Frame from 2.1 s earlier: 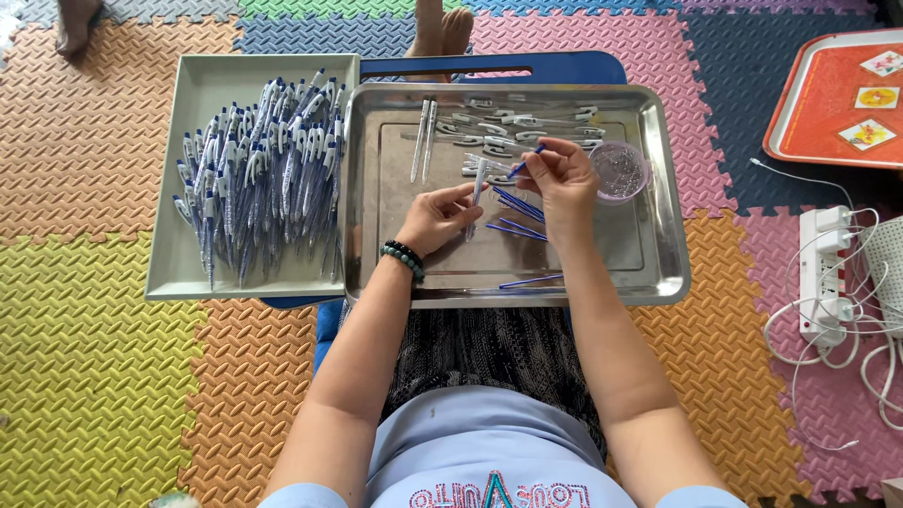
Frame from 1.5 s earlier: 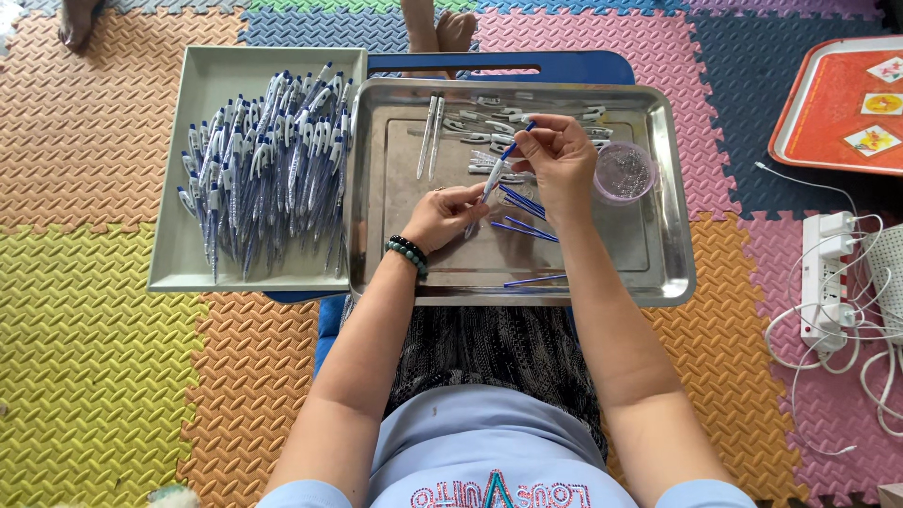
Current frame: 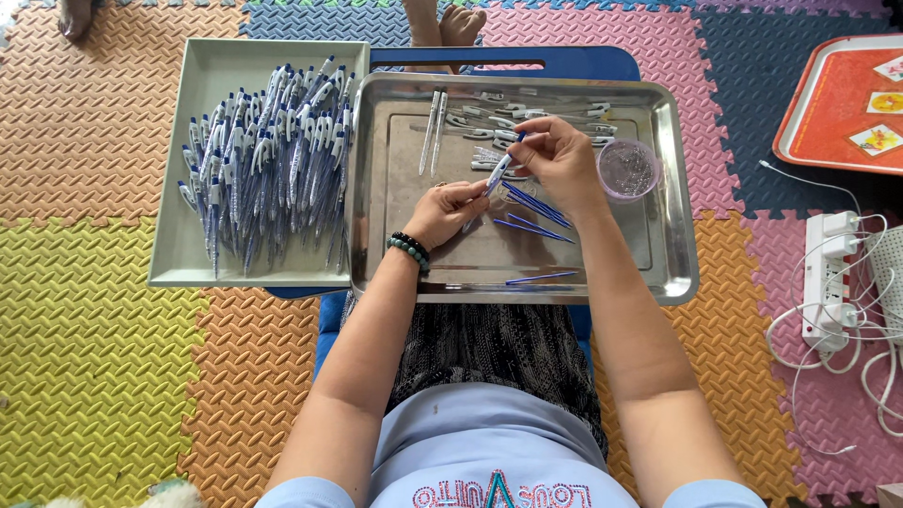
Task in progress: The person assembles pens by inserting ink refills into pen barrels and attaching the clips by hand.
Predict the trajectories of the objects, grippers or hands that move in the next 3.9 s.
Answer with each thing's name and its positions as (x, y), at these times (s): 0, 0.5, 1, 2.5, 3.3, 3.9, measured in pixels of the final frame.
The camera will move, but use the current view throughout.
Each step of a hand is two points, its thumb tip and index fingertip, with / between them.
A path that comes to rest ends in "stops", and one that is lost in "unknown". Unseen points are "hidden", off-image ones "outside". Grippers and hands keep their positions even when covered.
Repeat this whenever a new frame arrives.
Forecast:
clear pen barrel with white clip: (488, 189) (488, 187) (487, 187) (295, 142) hidden hidden
clear pen barrel with white clip: (429, 131) (429, 131) (429, 131) (429, 131) (429, 131) (483, 154)
left hand: (489, 201)/(495, 182) (485, 201)/(492, 186) (483, 197)/(489, 185) (318, 146)/(293, 120) (420, 164)/(416, 147) (491, 173)/(490, 168)
right hand: (509, 143)/(516, 130) (516, 147)/(515, 148) (520, 152)/(516, 156) (548, 184)/(546, 179) (581, 187)/(583, 176) (586, 169)/(588, 168)

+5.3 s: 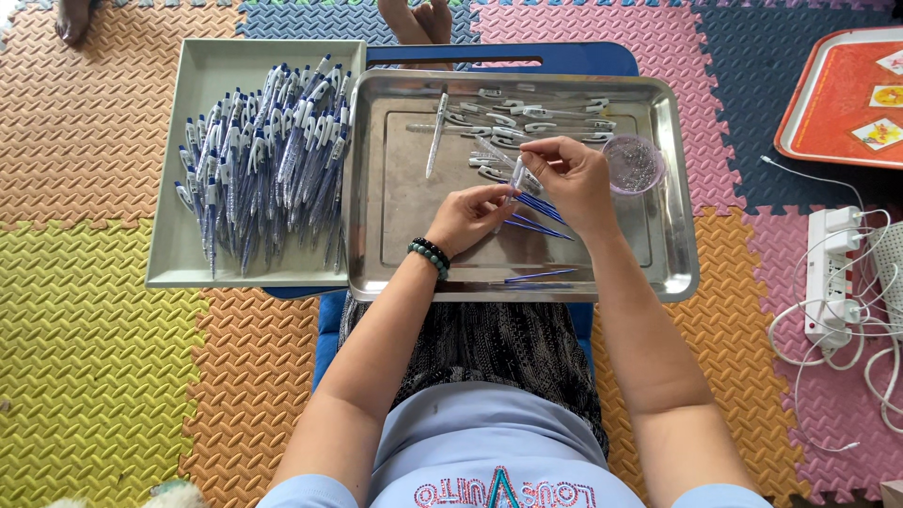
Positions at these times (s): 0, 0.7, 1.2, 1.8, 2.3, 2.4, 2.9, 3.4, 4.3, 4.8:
clear pen barrel with white clip: (511, 189) (499, 177) (487, 186) (502, 187) (510, 205) (511, 205) (512, 206) (512, 203) stops
blue pen plunger: (574, 186) (574, 186) (574, 186) (574, 186) (574, 186) (574, 186) (574, 186) (574, 187) (574, 188) (559, 175)
blue ink refill: hidden hidden hidden (553, 232) (589, 159) (589, 158) (585, 158) (521, 196) hidden hidden
left hand: (515, 210)/(516, 190) (504, 196)/(508, 175) (489, 197)/(494, 165) (496, 203)/(504, 179) (502, 217)/(515, 199) (502, 218)/(516, 200) (506, 218)/(516, 203) (507, 215)/(520, 198) (497, 212)/(507, 189) (499, 215)/(515, 193)
right hand: (519, 153)/(522, 146) (524, 214)/(525, 208) (553, 206)/(556, 204) (555, 234)/(553, 225) (604, 150)/(636, 127) (605, 149)/(636, 127) (599, 149)/(625, 128) (548, 169)/(551, 166) (582, 193)/(586, 188) (565, 170)/(570, 170)

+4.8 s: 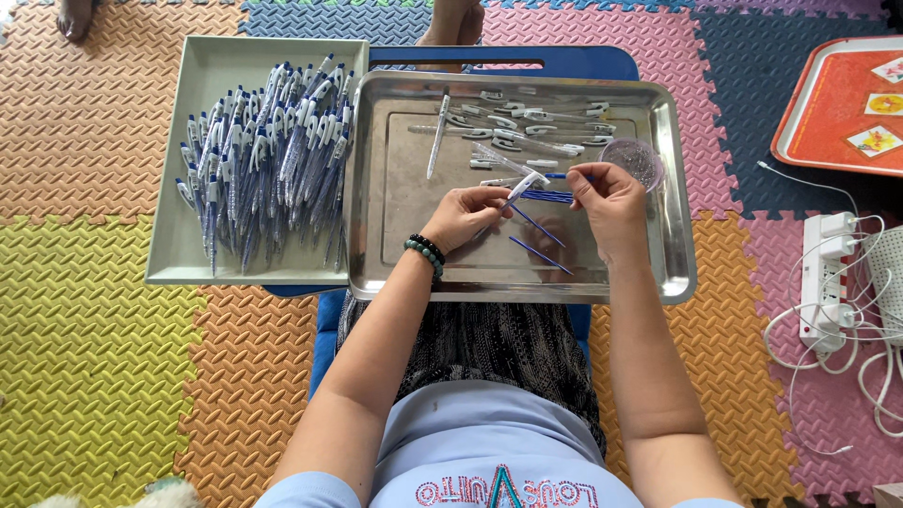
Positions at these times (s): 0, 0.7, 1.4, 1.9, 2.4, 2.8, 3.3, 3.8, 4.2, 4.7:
blue pen plunger: (563, 175) (560, 177) (557, 172) (555, 173) (555, 173) (555, 171) (535, 158) (535, 154) (539, 155) (542, 156)
right hand: (568, 171)/(573, 171) (563, 165)/(566, 168) (552, 167)/(559, 156) (551, 168)/(555, 156) (551, 169)/(551, 158) (549, 165)/(554, 156) (536, 155)/(532, 139) (537, 150)/(528, 132) (533, 147)/(539, 145) (542, 147)/(543, 138)

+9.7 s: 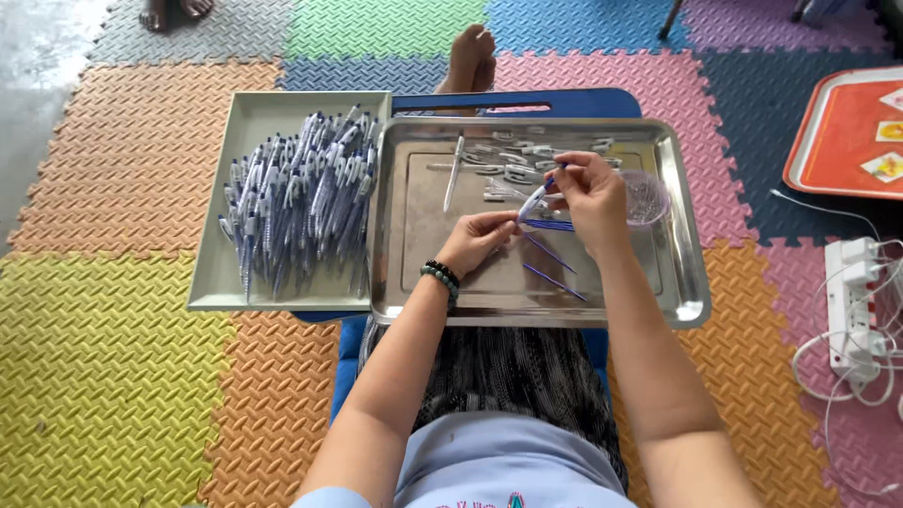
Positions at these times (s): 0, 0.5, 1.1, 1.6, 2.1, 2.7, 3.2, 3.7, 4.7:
clear pen barrel with white clip: (519, 216) (522, 221) (520, 217) (521, 218) (520, 218) (518, 222) (521, 222) (519, 219) (488, 202)
blue pen plunger: (553, 176) (558, 183) (542, 173) (546, 177) (549, 181) (549, 192) (551, 195) (552, 189) (486, 160)
left hand: (514, 226)/(519, 214) (518, 228)/(524, 216) (518, 229)/(522, 215) (519, 229)/(522, 216) (517, 226)/(521, 213) (518, 228)/(523, 217) (516, 230)/(523, 219) (517, 226)/(523, 217) (489, 207)/(484, 185)
right hand: (556, 171)/(557, 161) (559, 173)/(564, 169) (541, 168)/(538, 155) (541, 169)/(545, 165) (543, 178)/(548, 160) (548, 185)/(552, 187) (548, 189)/(555, 194) (557, 182)/(560, 186) (554, 224)/(559, 204)

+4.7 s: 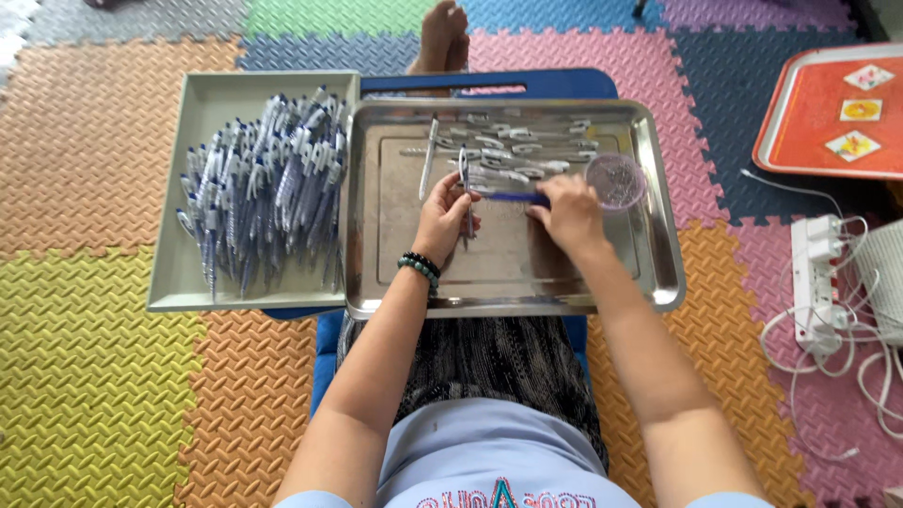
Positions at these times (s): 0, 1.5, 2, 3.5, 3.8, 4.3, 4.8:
blue pen plunger: (463, 147) (462, 155) (479, 157) stops
bunch of blue ink refills: (519, 198) (556, 129) (577, 38) (518, 220) (519, 219) (525, 203) (528, 209)
clear pen barrel with white clip: hidden (523, 228) (523, 228) (514, 221) (514, 220) (524, 209) (541, 225)
left hand: (467, 195)/(461, 173) (468, 200)/(459, 174) (474, 211)/(477, 194) (474, 210)/(475, 189) stops
right hand: (533, 211)/(538, 190) (566, 147)/(562, 140) (572, 36)/(575, 35) (513, 228)/(519, 213) (513, 229)/(519, 213) (525, 211)/(528, 199) (610, 166)/(610, 158)

